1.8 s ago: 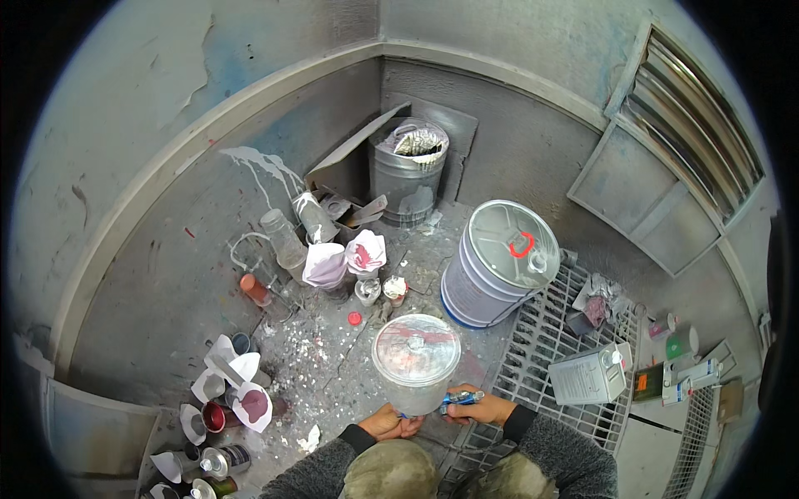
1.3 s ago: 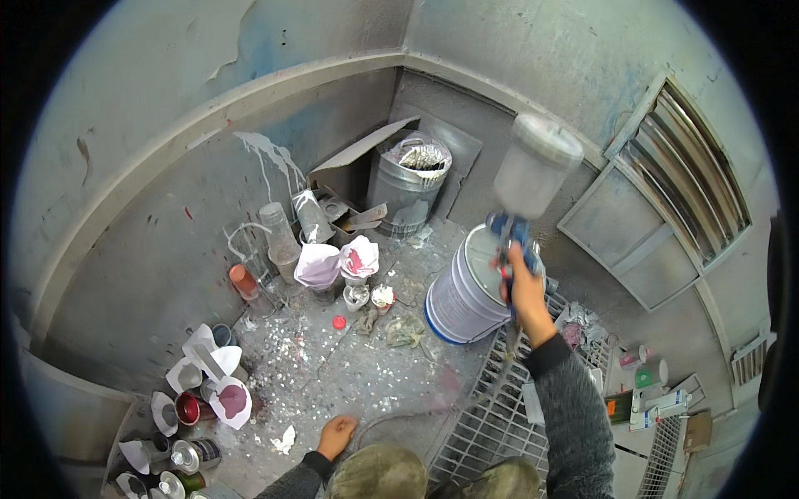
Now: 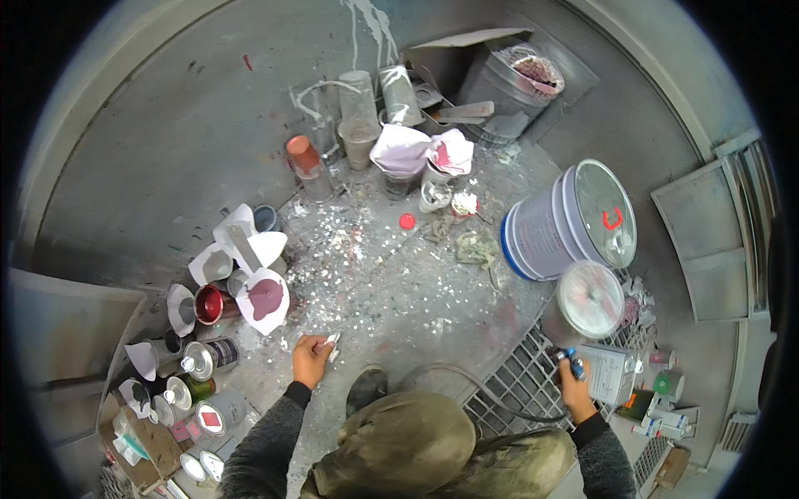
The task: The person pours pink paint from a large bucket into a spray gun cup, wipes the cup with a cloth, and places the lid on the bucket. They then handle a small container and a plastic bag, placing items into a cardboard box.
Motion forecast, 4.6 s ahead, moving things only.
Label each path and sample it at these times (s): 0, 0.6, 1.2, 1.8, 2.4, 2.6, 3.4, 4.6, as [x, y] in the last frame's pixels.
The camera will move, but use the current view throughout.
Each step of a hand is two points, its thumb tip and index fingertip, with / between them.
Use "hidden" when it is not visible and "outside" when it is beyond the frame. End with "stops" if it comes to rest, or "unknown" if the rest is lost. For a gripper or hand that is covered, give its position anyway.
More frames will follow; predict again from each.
blue spray gun with plastic cup: [564, 337] [507, 377] [487, 383] [483, 383] [479, 376] [473, 387] [475, 378] [355, 305]
round plastic cup lid: [592, 298] [464, 356] [437, 387] [430, 387] [415, 386] [452, 399] [449, 396] [295, 383]
small white wiping cloth: [331, 346] [459, 345] [476, 387] [450, 351] hidden hidden [355, 326] [355, 326]
air hose: [468, 378] hidden hidden hidden hidden hidden hidden [370, 364]
left hand: [329, 344]/[324, 342] [443, 356]/[440, 342] [440, 409]/[481, 384] [450, 429]/[481, 372] [407, 409]/[411, 340] [432, 444]/[493, 421] [462, 437]/[489, 352] [267, 375]/[287, 372]
right hand: [558, 356]/[552, 359] [508, 396]/[508, 364] [500, 407]/[498, 373] [500, 408]/[499, 372] [496, 404]/[499, 364] [492, 409]/[487, 374] [491, 404]/[491, 365] [386, 339]/[403, 307]

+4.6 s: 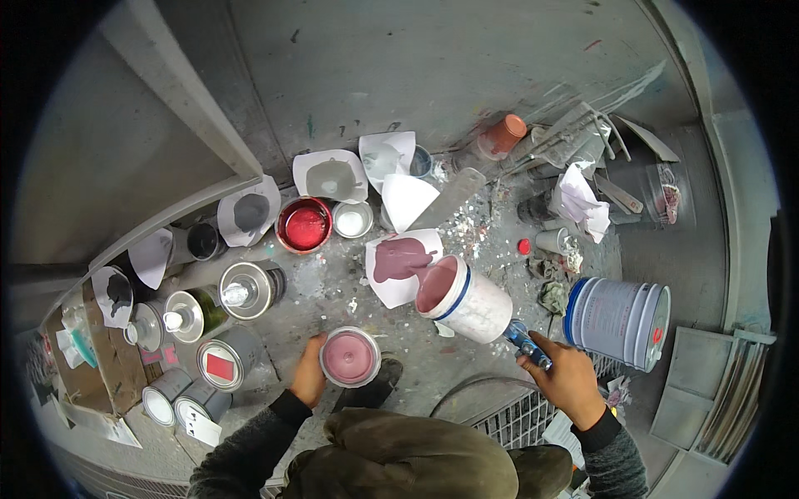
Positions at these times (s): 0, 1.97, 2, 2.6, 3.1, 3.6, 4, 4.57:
blue spray gun with plastic cup: [489, 314] [642, 426] [642, 426] [634, 444] [545, 484] [532, 480] stops
round plastic cup lid: [350, 357] [331, 319] stops
small white wiping cloth: [444, 329] [444, 329] [444, 329] [428, 307] [638, 426] [634, 442] [623, 442] [574, 466]
air hose: [481, 378] [510, 403] [511, 402] [513, 406] [521, 451] [530, 447] [537, 444] [548, 439]
left hand: [318, 334]/[339, 338] [413, 368]/[409, 362] [410, 368]/[406, 363] [407, 304]/[402, 293] [602, 427]/[607, 416] [600, 454]/[604, 445] [591, 449]/[600, 440] [570, 460]/[561, 457]
right hand: [520, 364]/[536, 338] [627, 428]/[613, 432] [625, 428]/[612, 431] [613, 450]/[599, 451] [535, 488]/[545, 475] [531, 494]/[545, 481] [531, 497]/[556, 485] [538, 498]/[561, 489]

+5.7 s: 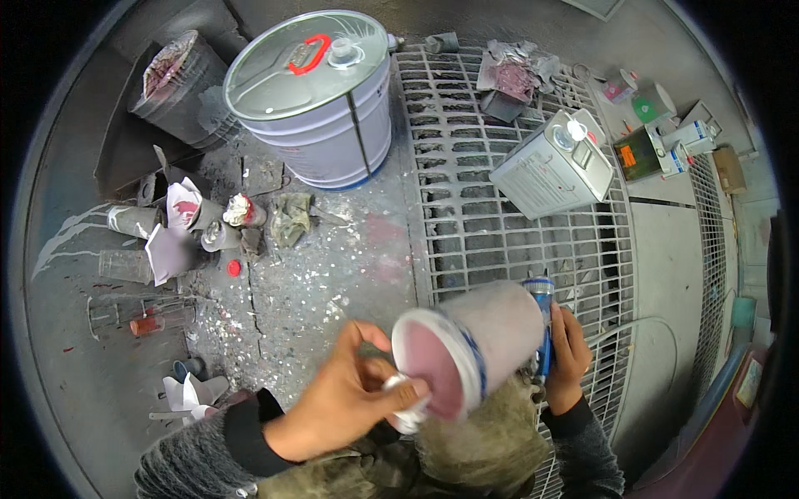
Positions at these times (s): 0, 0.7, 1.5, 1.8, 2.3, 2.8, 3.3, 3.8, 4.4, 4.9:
blue spray gun with plastic cup: [499, 331] [566, 153] [515, 145] [539, 140] [517, 194] [512, 258] [502, 322] [500, 330] [511, 244] [450, 205]
small white wiping cloth: [407, 407] [294, 322] stops
large white bucket with red handle: [315, 102] [315, 102] [318, 97] [314, 96] [316, 96] [365, 112] [424, 179] [438, 183] [438, 119] [326, 98]
air hose: hidden [423, 305] [446, 298] [443, 300] [424, 316] [425, 329] [433, 332] [441, 340] [434, 323] [418, 317]
left hand: [425, 377]/[388, 345] [306, 249]/[280, 213] [240, 80]/[244, 84] [240, 79]/[243, 83] [246, 79]/[237, 84] [276, 99]/[268, 84] [410, 231]/[409, 201] [466, 289]/[475, 271] [347, 75]/[343, 59] [232, 91]/[233, 84]
right hand: [547, 331]/[554, 301] [554, 218]/[552, 228] [527, 182]/[528, 199] [545, 180]/[547, 197] [532, 240]/[538, 243] [530, 304]/[533, 286] [515, 361]/[523, 338] [514, 367]/[522, 352] [526, 288]/[534, 262] [484, 244]/[485, 209]

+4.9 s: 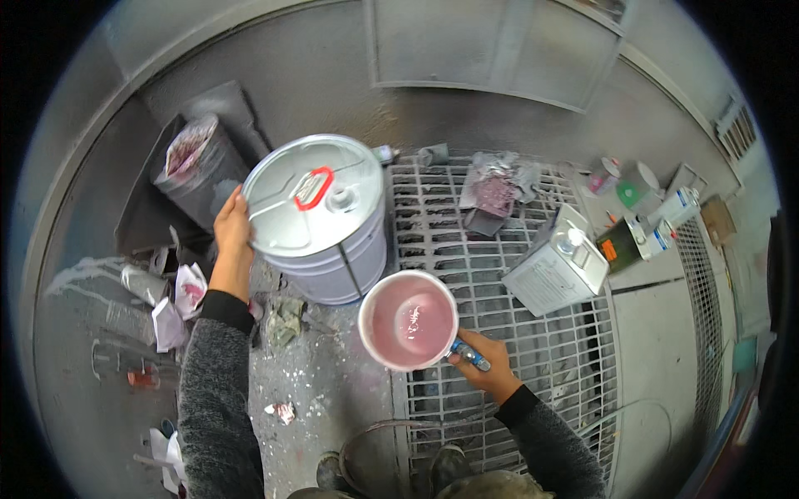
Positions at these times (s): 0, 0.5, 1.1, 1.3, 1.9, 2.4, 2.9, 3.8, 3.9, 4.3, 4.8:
blue spray gun with plastic cup: [422, 327] [458, 368] [491, 365] [459, 399] [478, 392] [453, 401] [395, 402] [432, 389] [513, 352] [547, 295] [518, 312]
round plastic cup lid: hidden outside outside outside [153, 409] [131, 438] [226, 434] [382, 383] [528, 292] [543, 250] [503, 269]
air hose: [387, 423] [369, 425] [379, 425] [373, 424] [373, 431] [362, 492] [354, 432] [398, 423] [407, 415] [429, 411] [435, 434]
left hand: [242, 195]/[244, 187] [275, 455]/[261, 442] outside/[253, 492] outside/[256, 494] [158, 386]/[220, 331] [163, 431]/[236, 368] [301, 442]/[310, 350] [401, 405]/[397, 341] [381, 385]/[359, 337] [401, 442]/[396, 430] [383, 458]/[380, 443]
right hand: [450, 362]/[454, 330] [459, 386]/[455, 372] [485, 401]/[486, 392] [471, 421]/[467, 408] [479, 436]/[480, 427] [465, 436]/[466, 421] [418, 435]/[418, 397] [470, 426]/[459, 396] [509, 401]/[503, 383] [542, 366]/[534, 368] [532, 373]/[528, 373]

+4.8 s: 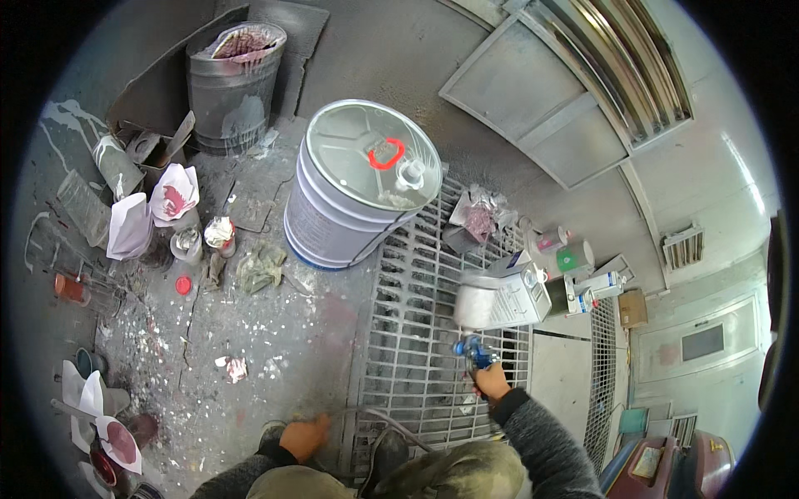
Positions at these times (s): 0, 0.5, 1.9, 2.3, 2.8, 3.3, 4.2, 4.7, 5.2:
blue spray gun with plastic cup: [473, 321] [540, 238] [310, 387] [288, 393] [378, 313] [527, 356] [462, 472] stops
round plastic cup lid: [479, 282] [567, 202] [260, 366] [232, 386] [358, 266] [577, 341] [471, 429] [456, 427] [444, 433]
small white wiping cloth: [233, 368] [233, 368] [233, 368] [233, 368] [233, 368] [249, 365] [501, 420] [464, 420] [431, 436]
air hose: [381, 415] [372, 372] hidden hidden [338, 384] [374, 380] hidden hidden [382, 403]
left hand: [323, 434]/[320, 419] [302, 435]/[288, 424] [305, 369]/[321, 373] [312, 374]/[325, 378] [291, 366]/[289, 367] [238, 362]/[236, 361] [496, 413]/[533, 408] [469, 443]/[493, 434] [444, 450]/[473, 440]
right hand: [475, 373]/[471, 373] [518, 259]/[509, 274] [329, 412]/[324, 388] [317, 422]/[316, 391] [384, 355]/[393, 340] [498, 379]/[492, 381] [455, 438]/[461, 423] [454, 449]/[463, 433] [450, 454]/[463, 434]

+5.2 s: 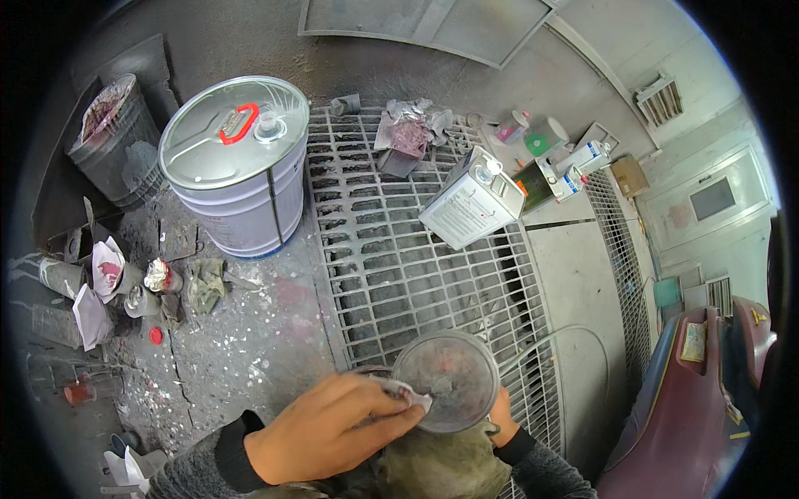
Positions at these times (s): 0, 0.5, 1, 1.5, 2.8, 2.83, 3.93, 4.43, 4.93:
blue spray gun with plastic cup: [474, 422] [460, 398] [451, 370] [468, 219] [77, 187] [76, 185] [488, 220] [463, 300] [424, 320]
round plastic cup lid: [446, 380] [431, 393] [420, 334] [132, 354] [231, 414] [231, 412] [189, 386] stops
small white wiping cloth: [413, 398] [319, 395] [253, 385] stops
large white bucket with red handle: [238, 166] [238, 166] [238, 166] [238, 166] [238, 166] [238, 166] [238, 166] [227, 169] [316, 215]
air hose: [368, 369] [340, 438] [347, 403] [357, 356] [210, 317] [208, 317] [315, 274] [344, 260] [304, 364]
left hand: [392, 432]/[422, 415] [420, 447]/[495, 404] [454, 370]/[436, 287] [98, 309]/[208, 251] [225, 410]/[246, 396] [224, 410]/[246, 396] [161, 183]/[167, 181] [156, 146]/[156, 144] [229, 203]/[225, 176]
right hand: [459, 402]/[469, 375] [462, 397]/[446, 369] [439, 384]/[447, 351] [475, 271]/[464, 270] [85, 178]/[89, 140] [87, 176]/[94, 144] [467, 269]/[467, 274] [454, 326]/[467, 289] [447, 359]/[447, 335]

